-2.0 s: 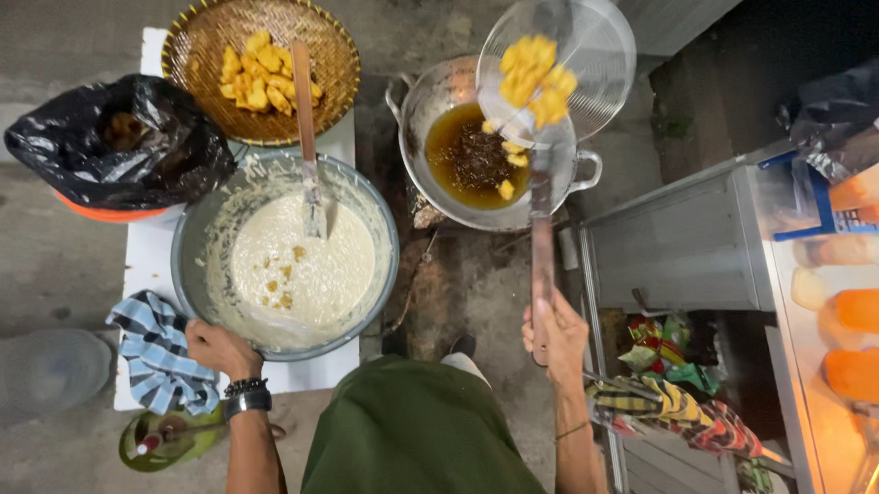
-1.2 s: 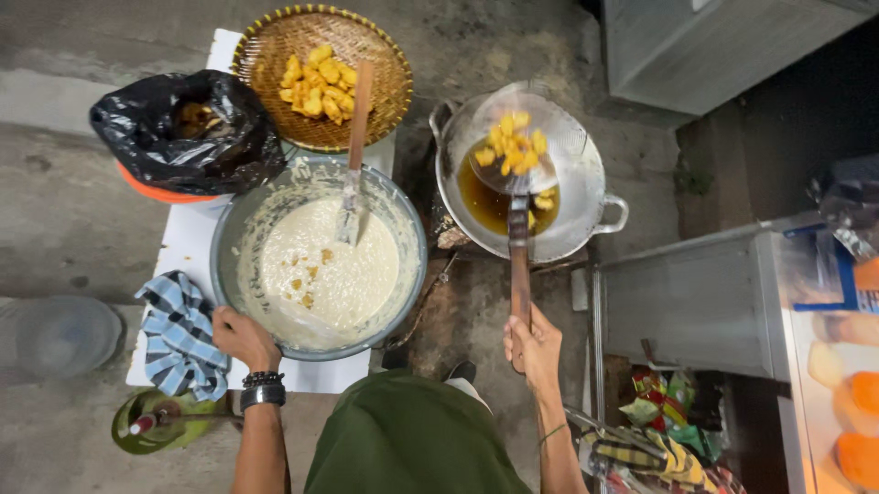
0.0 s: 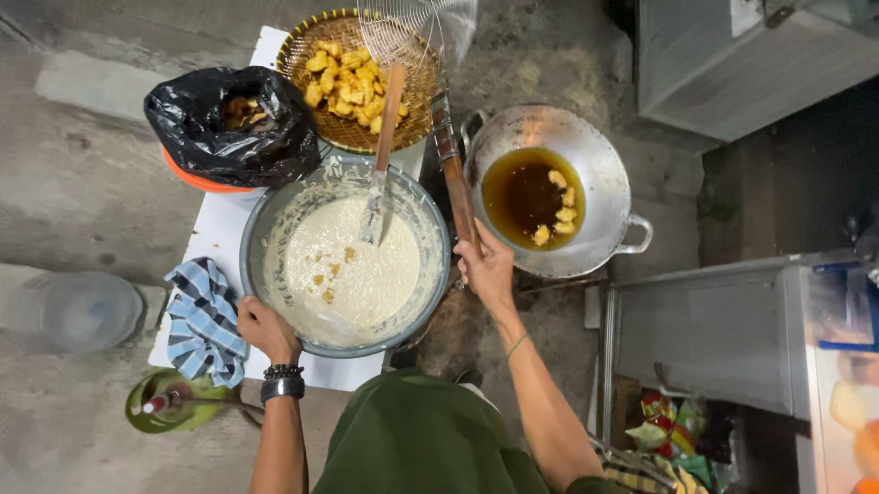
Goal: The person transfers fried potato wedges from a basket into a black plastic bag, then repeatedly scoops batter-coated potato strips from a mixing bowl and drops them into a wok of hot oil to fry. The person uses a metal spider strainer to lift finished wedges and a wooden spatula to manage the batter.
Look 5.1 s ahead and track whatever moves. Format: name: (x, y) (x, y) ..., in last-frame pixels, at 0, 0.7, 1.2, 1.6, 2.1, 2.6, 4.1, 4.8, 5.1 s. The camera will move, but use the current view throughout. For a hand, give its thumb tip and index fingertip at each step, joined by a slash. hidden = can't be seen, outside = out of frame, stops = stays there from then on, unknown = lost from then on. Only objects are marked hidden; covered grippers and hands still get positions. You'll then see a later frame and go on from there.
metal spider strainer with wooden handle: (437, 96) (638, 244) (597, 255) (580, 221) (588, 222) (639, 200) (470, 76) outside outside
smaller scoop of fried wedges: (560, 209) (560, 209) (569, 215) (565, 198) (586, 187) (646, 131) (383, 97) hidden hidden
left hand: (249, 299)/(265, 306) (254, 304)/(262, 317) (256, 308)/(269, 317) (253, 312)/(266, 321) (255, 298)/(265, 313) (258, 295)/(271, 300) (260, 309)/(274, 318) (259, 294)/(272, 298) (246, 293)/(240, 286)
right hand: (463, 245)/(473, 215) (600, 340)/(611, 321) (552, 341)/(550, 321) (546, 279)/(543, 274) (528, 325)/(527, 323) (561, 344)/(556, 332) (481, 233)/(481, 210) (153, 65)/(153, 60) (132, 25)/(171, 37)

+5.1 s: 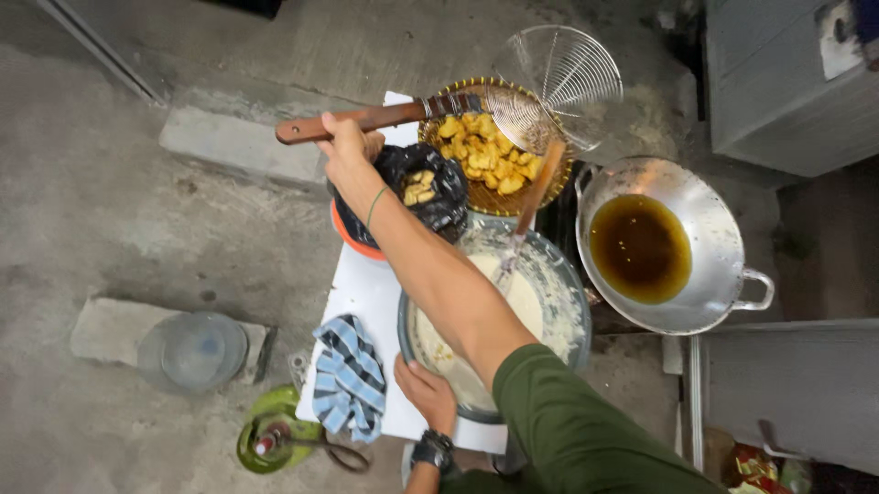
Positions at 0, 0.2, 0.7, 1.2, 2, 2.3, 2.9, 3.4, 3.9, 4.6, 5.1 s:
metal spider strainer with wooden handle: (488, 103) (478, 122) (474, 110) (478, 125) (478, 126) (493, 134) (476, 132) stops
black plastic bag of potato strips: (416, 192) (416, 192) (416, 192) (416, 192) (416, 192) (416, 192) (416, 192) (416, 192) (416, 192) (406, 191) (406, 208)
left hand: (413, 362)/(402, 352) (409, 362)/(399, 350) (408, 358)/(404, 348) (406, 356)/(403, 345) (408, 352)/(408, 341) (412, 362)/(408, 350) (414, 365)/(400, 354) (467, 367)/(440, 354) (413, 294)/(399, 286) (421, 211)/(378, 208) (328, 163)/(336, 177)
right hand: (329, 116)/(351, 122) (334, 118)/(357, 130) (342, 128)/(347, 141) (337, 138)/(339, 151) (344, 128)/(345, 137) (325, 132)/(327, 147) (551, 383)/(555, 389) (499, 387)/(500, 379) (516, 315)/(510, 311) (444, 259)/(428, 257) (466, 233)/(484, 195)

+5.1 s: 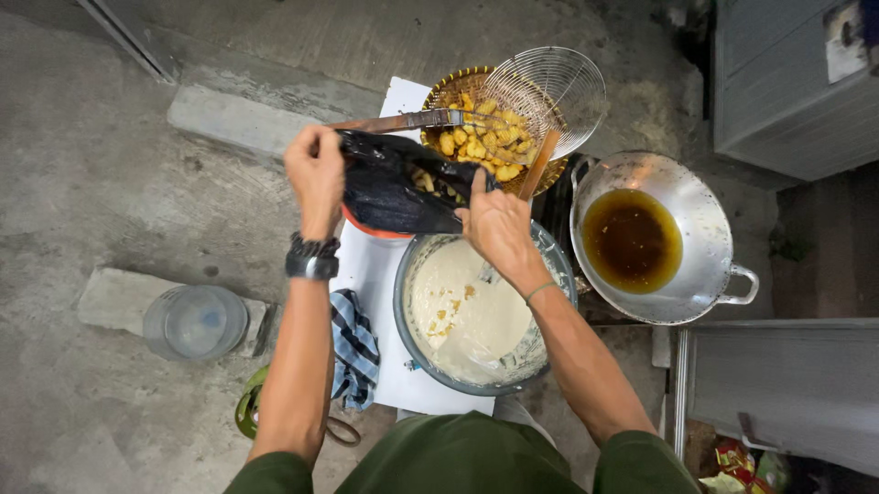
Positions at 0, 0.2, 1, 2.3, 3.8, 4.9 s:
black plastic bag of potato strips: (405, 185) (406, 186) (386, 187) (394, 179) (404, 199) (404, 199)
handful of raw potato strips: hidden hidden (371, 185) (383, 174) (507, 280) (508, 275)
left hand: (332, 135)/(338, 149) (340, 162)/(333, 164) (335, 199)/(330, 141) (347, 200)/(339, 139) (467, 340)/(449, 315) (461, 353)/(466, 329)
right hand: (460, 211)/(480, 176) (445, 240)/(459, 196) (377, 200)/(371, 159) (387, 176)/(389, 147) (535, 274)/(534, 259) (514, 342)/(514, 342)

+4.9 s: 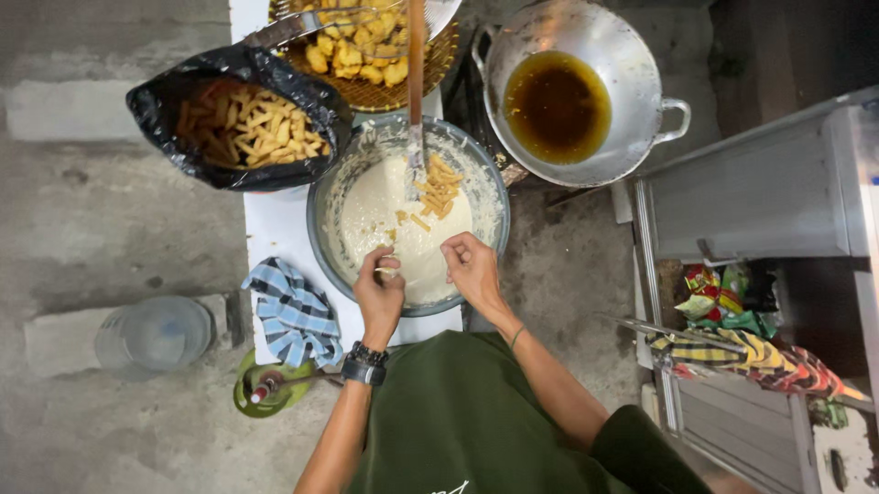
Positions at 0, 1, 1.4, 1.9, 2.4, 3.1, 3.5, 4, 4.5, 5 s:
batter-coated potato piece: hidden hidden hidden hidden hidden hidden hidden (399, 262) (399, 279) (478, 171)
left hand: (396, 278)/(393, 253) (463, 287)/(472, 244) (482, 304)/(502, 278) (468, 313)/(462, 312) (397, 276)/(401, 268) (438, 278)/(436, 287) (326, 283)/(308, 288) (321, 275)/(305, 282) (323, 271)/(304, 280) (334, 275)/(317, 281)
right hand: (443, 251)/(444, 250) (420, 252)/(424, 257) (409, 238)/(406, 243) (421, 201)/(405, 199) (407, 211)/(401, 204) (427, 200)/(442, 182) (412, 232)/(411, 228) (404, 267)/(399, 268) (393, 282)/(390, 281) (487, 168)/(475, 163)

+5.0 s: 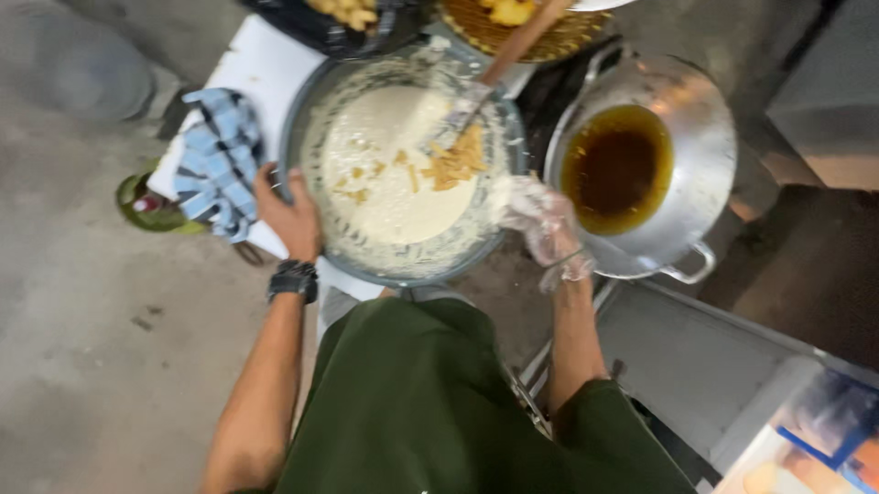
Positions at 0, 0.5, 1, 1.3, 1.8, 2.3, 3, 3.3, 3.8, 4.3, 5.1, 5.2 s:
batter-coated potato piece: (505, 200) (569, 195) (571, 180) (585, 176) stops
batter-coated potato piece: hidden hidden hidden hidden hidden (386, 223) (358, 195) (358, 205) (353, 202) (366, 219) (483, 212) (543, 203)
left hand: (294, 172)/(274, 163) (310, 173)/(294, 169) (310, 166)/(293, 162) (302, 167)/(281, 161) (292, 168)/(266, 162) (292, 166)/(265, 160) (290, 168)/(270, 162) (291, 167)/(269, 160) (288, 165)/(268, 159) (292, 164)/(272, 158) (313, 171)/(295, 165) (311, 176)/(293, 171)
right hand: (516, 208)/(509, 191) (565, 181)/(576, 193) (594, 168)/(592, 168) (649, 161)/(640, 159) (407, 177)/(410, 183) (389, 232)/(386, 232) (348, 197)/(346, 202) (350, 215)/(348, 211) (355, 209)/(345, 203) (366, 228)/(363, 225) (518, 233)/(490, 197) (560, 208)/(547, 196)

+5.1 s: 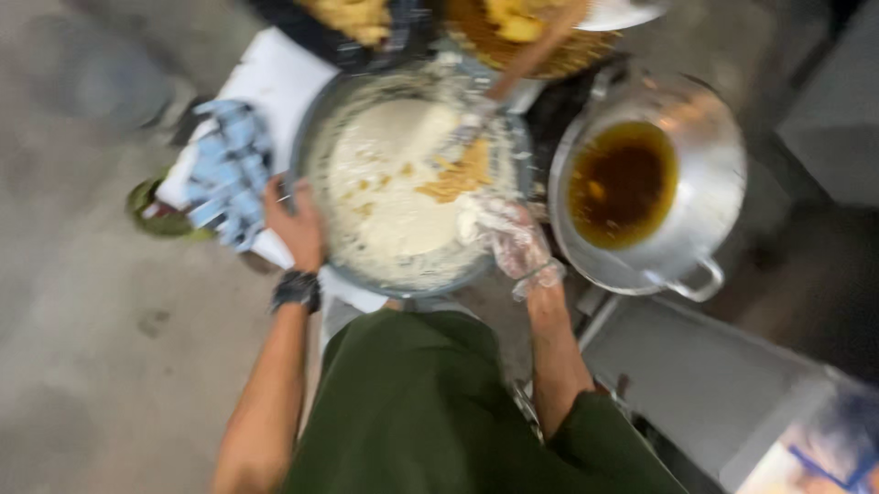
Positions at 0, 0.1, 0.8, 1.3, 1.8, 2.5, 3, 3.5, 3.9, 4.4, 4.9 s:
batter-coated potato piece: (471, 220) (536, 209) (581, 211) (582, 191) stops
batter-coated potato piece: hidden hidden hidden hidden hidden (369, 230) (364, 230) (367, 224) (585, 208) (584, 228) (591, 214)
left hand: (300, 181)/(282, 174) (298, 185)/(279, 180) (306, 196)/(292, 196) (295, 191)/(277, 188) (278, 188)/(263, 182) (275, 183)/(258, 180) (277, 182)/(263, 180) (275, 188)/(263, 185) (296, 199)/(280, 195) (302, 196)/(295, 197) (303, 194)/(296, 193)
right hand: (507, 241)/(478, 204) (553, 214)/(540, 202) (588, 201)/(591, 209) (653, 176)/(651, 176) (431, 158)/(427, 151) (368, 233)/(357, 236) (351, 237)/(347, 244) (366, 231)/(358, 219) (593, 210)/(591, 196) (588, 217)/(593, 227) (628, 205)/(622, 206)

